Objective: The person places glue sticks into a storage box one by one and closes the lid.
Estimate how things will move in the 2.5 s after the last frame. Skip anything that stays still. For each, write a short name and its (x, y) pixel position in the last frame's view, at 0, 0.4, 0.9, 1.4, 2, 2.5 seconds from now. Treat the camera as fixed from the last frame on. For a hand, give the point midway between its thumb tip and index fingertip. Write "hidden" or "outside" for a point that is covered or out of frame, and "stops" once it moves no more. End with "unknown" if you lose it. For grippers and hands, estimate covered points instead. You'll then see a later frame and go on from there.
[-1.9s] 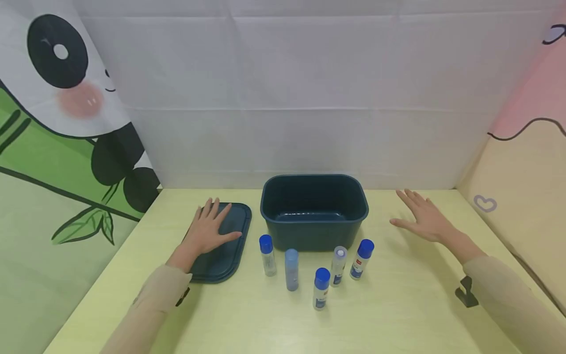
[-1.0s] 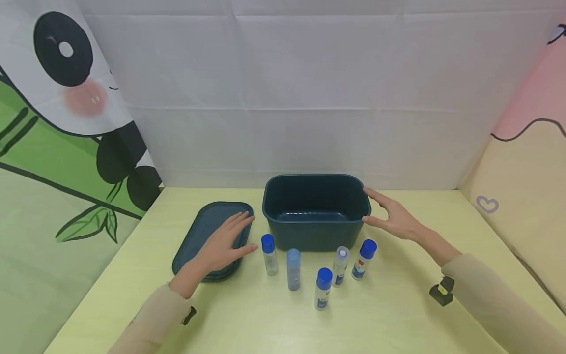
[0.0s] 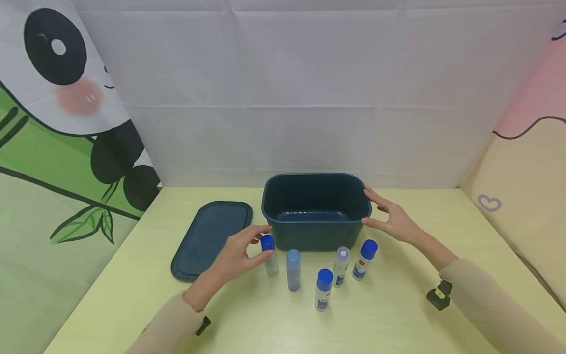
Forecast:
clear glue stick with blue cap: (270, 256) (270, 256) (268, 255) (260, 222) (275, 190) (282, 190)
left hand: (264, 241) (266, 243) (264, 242) (255, 208) (271, 170) (280, 174)

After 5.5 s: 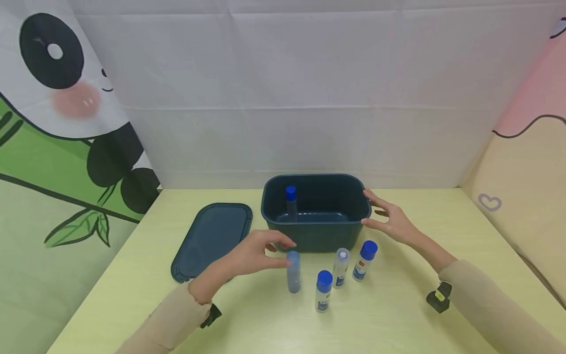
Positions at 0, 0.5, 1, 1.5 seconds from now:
light blue glue stick: (294, 272) (294, 272) (285, 271) (278, 213)
left hand: (286, 254) (289, 259) (280, 254) (273, 192)

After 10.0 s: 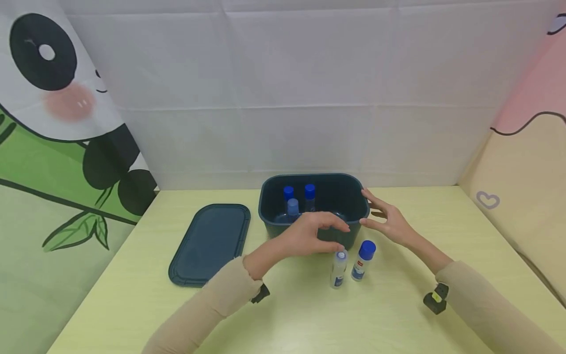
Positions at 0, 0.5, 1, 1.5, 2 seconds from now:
white glue stick with clear cap: (339, 268) (347, 250) (346, 252) (340, 203) (330, 181)
left hand: (337, 239) (346, 241) (345, 243) (337, 188) (327, 166)

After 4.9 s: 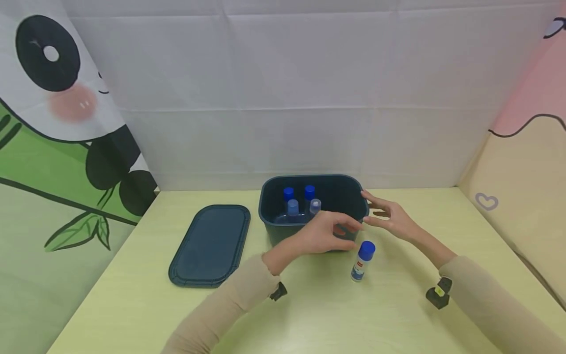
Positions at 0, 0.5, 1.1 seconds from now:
left hand: (351, 237) (359, 252) (357, 249)

